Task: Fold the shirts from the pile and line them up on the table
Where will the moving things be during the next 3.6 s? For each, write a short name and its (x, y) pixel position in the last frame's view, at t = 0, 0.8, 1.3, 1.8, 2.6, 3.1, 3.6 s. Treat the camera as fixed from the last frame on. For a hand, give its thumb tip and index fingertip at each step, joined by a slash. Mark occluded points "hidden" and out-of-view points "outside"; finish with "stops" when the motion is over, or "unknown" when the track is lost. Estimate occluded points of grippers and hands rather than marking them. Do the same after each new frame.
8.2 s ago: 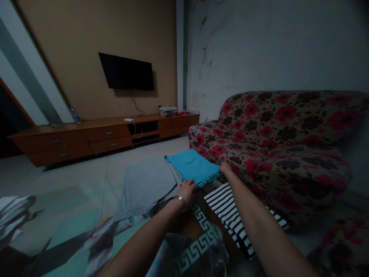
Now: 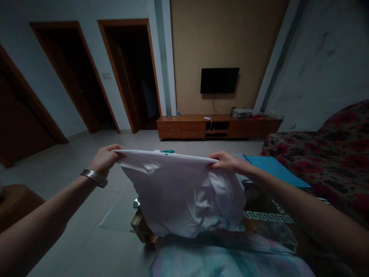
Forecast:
white hooded shirt with green print: (182, 192) (232, 226) (220, 243) (212, 242) (218, 238) (220, 237) (223, 239)
left hand: (125, 155)/(127, 154) (187, 150)/(187, 152) (181, 228)/(178, 222) (153, 233)/(157, 227) (175, 213)/(173, 214) (171, 209)/(169, 212) (186, 197)/(185, 195)
right hand: (208, 170)/(209, 170) (262, 163)/(260, 168) (240, 214)/(237, 209) (258, 210)/(256, 210) (271, 226)/(274, 229) (294, 219)/(296, 217) (284, 221)/(283, 215)

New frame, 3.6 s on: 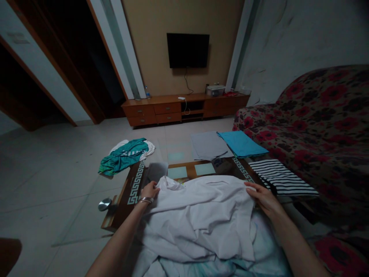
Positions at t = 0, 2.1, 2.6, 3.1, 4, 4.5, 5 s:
white hooded shirt with green print: (196, 219) (159, 167) (164, 187) (167, 190) (168, 193) (165, 196) (176, 197)
left hand: (158, 188)/(157, 186) (82, 207)/(89, 203) (110, 245)/(114, 237) (118, 247)/(123, 236) (103, 175)/(106, 178) (90, 201)/(90, 196) unknown
right hand: (246, 189)/(245, 184) (227, 171)/(224, 172) (230, 195)/(225, 193) (238, 192)/(237, 190) (218, 187)/(219, 183) (221, 191)/(223, 186) (228, 200)/(230, 195)

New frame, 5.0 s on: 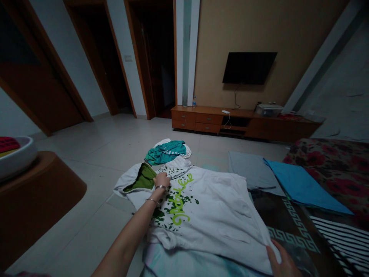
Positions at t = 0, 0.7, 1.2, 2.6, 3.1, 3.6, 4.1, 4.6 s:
white hooded shirt with green print: (202, 209) (201, 207) (200, 210) (205, 207) (213, 196) (218, 184) (216, 188) (215, 193)
right hand: (270, 249)/(273, 244) (271, 250)/(274, 244) (272, 252)/(276, 245) (258, 182)/(255, 180) (256, 177)/(254, 177) (270, 165)/(270, 159) (258, 189)/(256, 183) (295, 238)/(299, 239)

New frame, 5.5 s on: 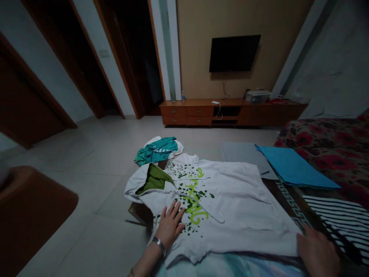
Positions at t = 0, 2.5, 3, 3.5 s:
white hooded shirt with green print: (213, 206) (193, 199) (195, 198) (200, 202)
left hand: (181, 224)/(185, 209) (116, 213)/(125, 204) (118, 209)/(124, 200) (120, 201)/(127, 194)

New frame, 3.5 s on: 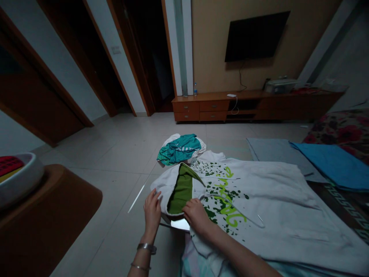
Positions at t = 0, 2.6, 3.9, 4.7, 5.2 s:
white hooded shirt with green print: (248, 206) (248, 193) (260, 204) (269, 206) (262, 204)
left hand: (157, 201)/(162, 193) (215, 145)/(212, 147) (228, 211)/(231, 197) (211, 244)/(225, 237) (215, 253)/(226, 242)
right hand: (182, 213)/(182, 214) (300, 157)/(298, 156) (339, 231)/(330, 218) outside/(257, 270) outside

